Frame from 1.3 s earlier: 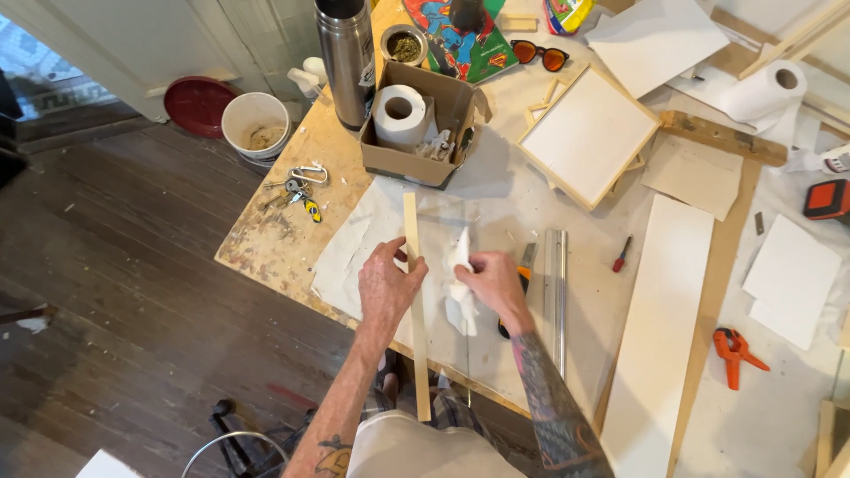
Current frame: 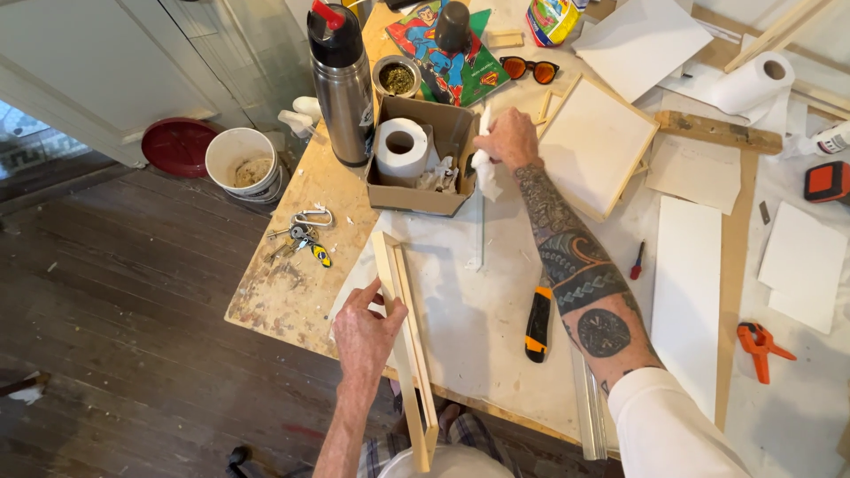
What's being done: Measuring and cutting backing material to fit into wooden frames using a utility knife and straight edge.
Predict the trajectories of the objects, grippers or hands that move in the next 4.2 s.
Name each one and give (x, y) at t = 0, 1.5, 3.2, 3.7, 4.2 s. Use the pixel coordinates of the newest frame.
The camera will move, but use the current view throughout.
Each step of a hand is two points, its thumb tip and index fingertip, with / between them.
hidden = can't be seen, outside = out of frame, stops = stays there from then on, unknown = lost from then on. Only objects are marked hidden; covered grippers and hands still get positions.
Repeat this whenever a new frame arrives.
long rectangular wooden frame: (405, 345) outside outside outside outside
long white backing board: (687, 299) (671, 367) (712, 393) stops
clear glass pane: (481, 206) (478, 235) stops
metal straight edge: (588, 392) (588, 392) (589, 326) (607, 319) (618, 260)
left hand: (396, 307)/(378, 285) outside (598, 391)/(599, 357) (630, 363)/(628, 333) (615, 384)/(641, 355)
right hand: (475, 142)/(486, 141) outside outside unknown

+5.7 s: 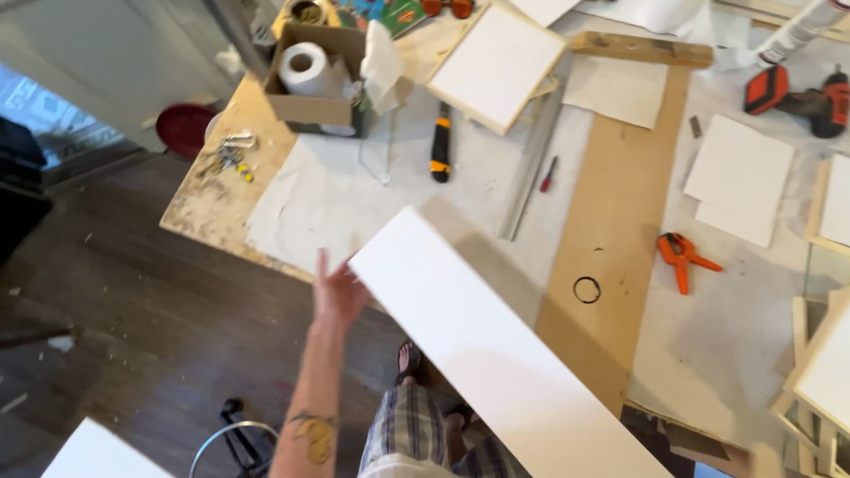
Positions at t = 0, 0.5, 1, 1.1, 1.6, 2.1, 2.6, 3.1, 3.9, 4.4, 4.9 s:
long rectangular wooden frame: hidden (613, 343) (463, 287) (449, 279) (384, 243) (397, 242) (398, 246) (400, 248) (405, 253) (405, 251) (412, 254)
long white backing board: (498, 365) (452, 296) (478, 289) stops
left hand: (327, 247)/(365, 247) (285, 247)/(278, 238) (291, 269)/(284, 238) (286, 273)/(279, 249) (328, 261)/(317, 225) (337, 265)/(325, 222) (339, 268)/(327, 228) (343, 270)/(325, 226) (344, 275)/(327, 230) (343, 272)/(322, 225) (345, 278)/(328, 233)

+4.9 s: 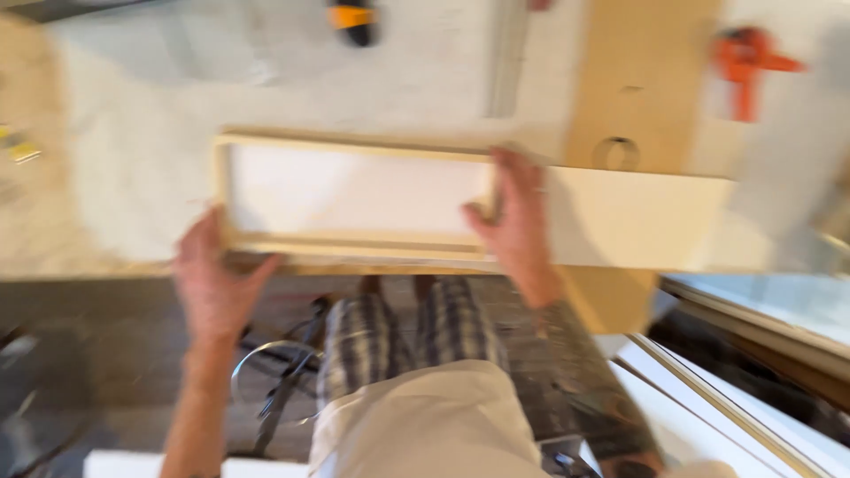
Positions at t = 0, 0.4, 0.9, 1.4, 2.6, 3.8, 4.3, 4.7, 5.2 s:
long rectangular wooden frame: (356, 195) (356, 199) (367, 197) (367, 204) (349, 181) (339, 179) (328, 195) (331, 190) (327, 184)
pencil with red cap: (538, 4) (538, 4) (538, 4) (538, 4) (300, 230) (388, 124) (409, 116) (428, 128) (430, 131)
left hand: (276, 256)/(213, 211) (274, 257)/(208, 209) (286, 257)/(216, 210) (292, 267)/(222, 213) (279, 250)/(203, 200) (268, 245)/(195, 196) (284, 239)/(196, 203) (299, 241)/(195, 207) (296, 251)/(197, 205)
right hand: (466, 204)/(492, 157) (465, 205)/(506, 147) (473, 201)/(514, 152) (469, 208)/(503, 151) (271, 233)/(258, 223) (382, 137)/(378, 139) (388, 125)/(375, 128) (407, 174)/(395, 137) (409, 174)/(399, 137)

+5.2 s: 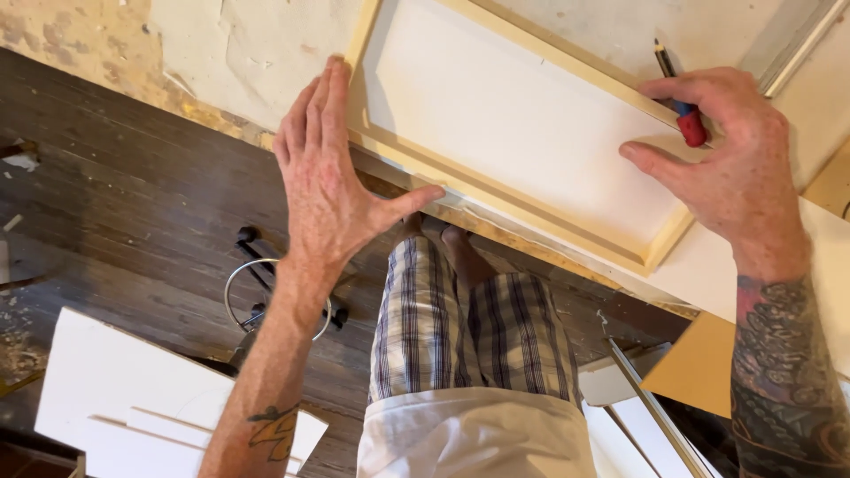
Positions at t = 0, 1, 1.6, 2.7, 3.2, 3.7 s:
long rectangular wooden frame: (525, 117) (577, 120) (603, 93) (606, 92) (592, 91) (552, 68)
pencil with red cap: (680, 98) (527, 109) (483, 16) (445, 36) outside (779, 80)
left hand: (441, 194)/(340, 72) (465, 179)/(368, 64) (474, 153)/(378, 49) (461, 146)/(374, 47) (476, 155)/(374, 57) (483, 155)/(384, 31)
right hand: (628, 148)/(651, 90) (483, 145)/(484, 118) (440, 96)/(435, 82) (404, 95)/(439, 112) (484, 77)/(478, 69) (687, 224)/(760, 112)

